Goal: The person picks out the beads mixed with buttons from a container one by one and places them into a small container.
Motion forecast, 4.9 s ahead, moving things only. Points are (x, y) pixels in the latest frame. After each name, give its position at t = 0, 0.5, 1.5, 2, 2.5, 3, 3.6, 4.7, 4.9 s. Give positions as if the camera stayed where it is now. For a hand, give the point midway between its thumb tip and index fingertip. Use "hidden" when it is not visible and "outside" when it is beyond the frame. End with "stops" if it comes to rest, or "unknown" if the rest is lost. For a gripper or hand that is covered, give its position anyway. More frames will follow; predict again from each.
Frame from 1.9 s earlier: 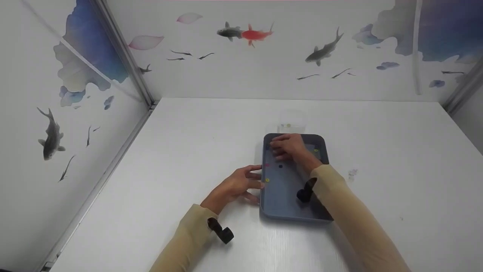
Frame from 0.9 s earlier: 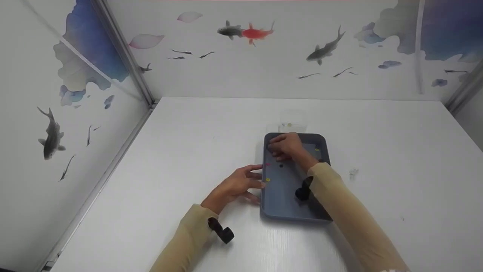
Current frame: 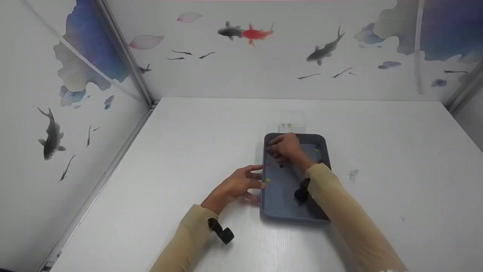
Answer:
right hand: (272, 148) (273, 146) (277, 140) (281, 132) (289, 126) (295, 123) (299, 122) (296, 125) (295, 125)

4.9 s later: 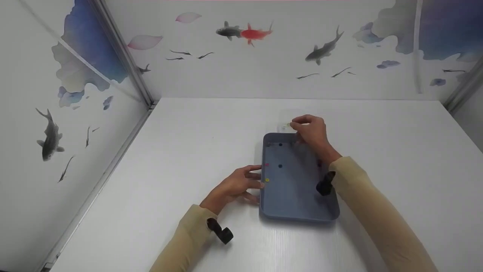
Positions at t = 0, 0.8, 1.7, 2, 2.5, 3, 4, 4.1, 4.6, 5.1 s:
right hand: (294, 125) (284, 132) (276, 143) (275, 145) (273, 146) (274, 145) (274, 147) (274, 148) (272, 146) (275, 143)

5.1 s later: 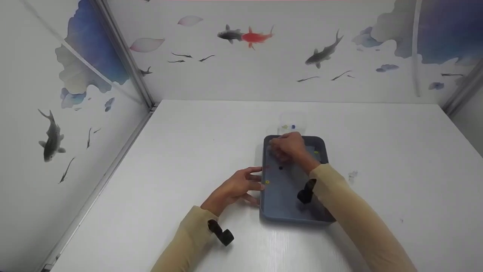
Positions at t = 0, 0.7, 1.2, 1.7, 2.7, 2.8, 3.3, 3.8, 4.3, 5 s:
pale green bead: hidden (276, 135) (285, 126) (294, 124) hidden hidden hidden hidden hidden hidden
right hand: (276, 145) (281, 136) (290, 127) (299, 125) (303, 127) (303, 127) (299, 130) (300, 136) (298, 140) (296, 146)

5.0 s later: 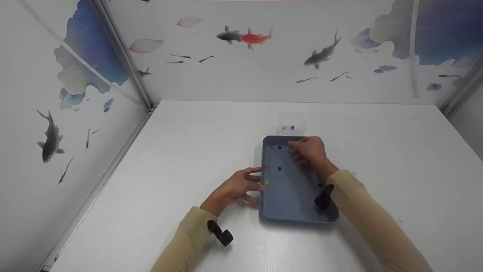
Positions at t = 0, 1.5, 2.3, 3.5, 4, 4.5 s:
light blue bead: hidden (290, 146) (291, 140) (295, 126) stops
right hand: (295, 146) (295, 150) (296, 143) (300, 126) stops

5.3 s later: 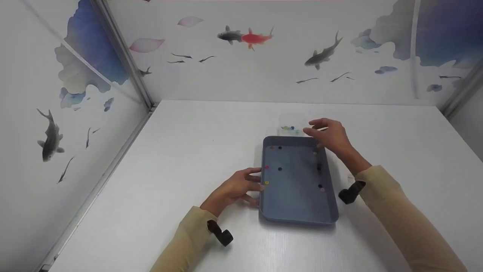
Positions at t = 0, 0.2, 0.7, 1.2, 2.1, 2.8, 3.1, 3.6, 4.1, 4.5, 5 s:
left hand: (267, 179) (267, 179) (267, 179) (267, 179) (267, 179) (267, 180) (267, 180) (267, 179) (264, 173) (267, 167) (276, 156)
right hand: (310, 128) (311, 131) (318, 144) (324, 157) (332, 170) stops

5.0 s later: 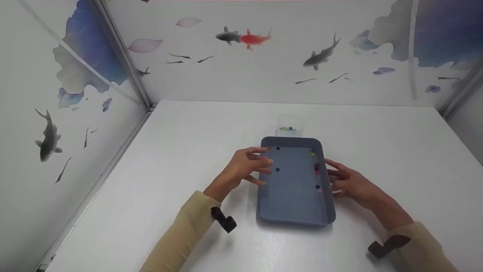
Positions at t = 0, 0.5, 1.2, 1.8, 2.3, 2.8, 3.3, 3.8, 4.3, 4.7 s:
left hand: (274, 157) (288, 148) (296, 143) (305, 143) (309, 145) (310, 146) (315, 150) stops

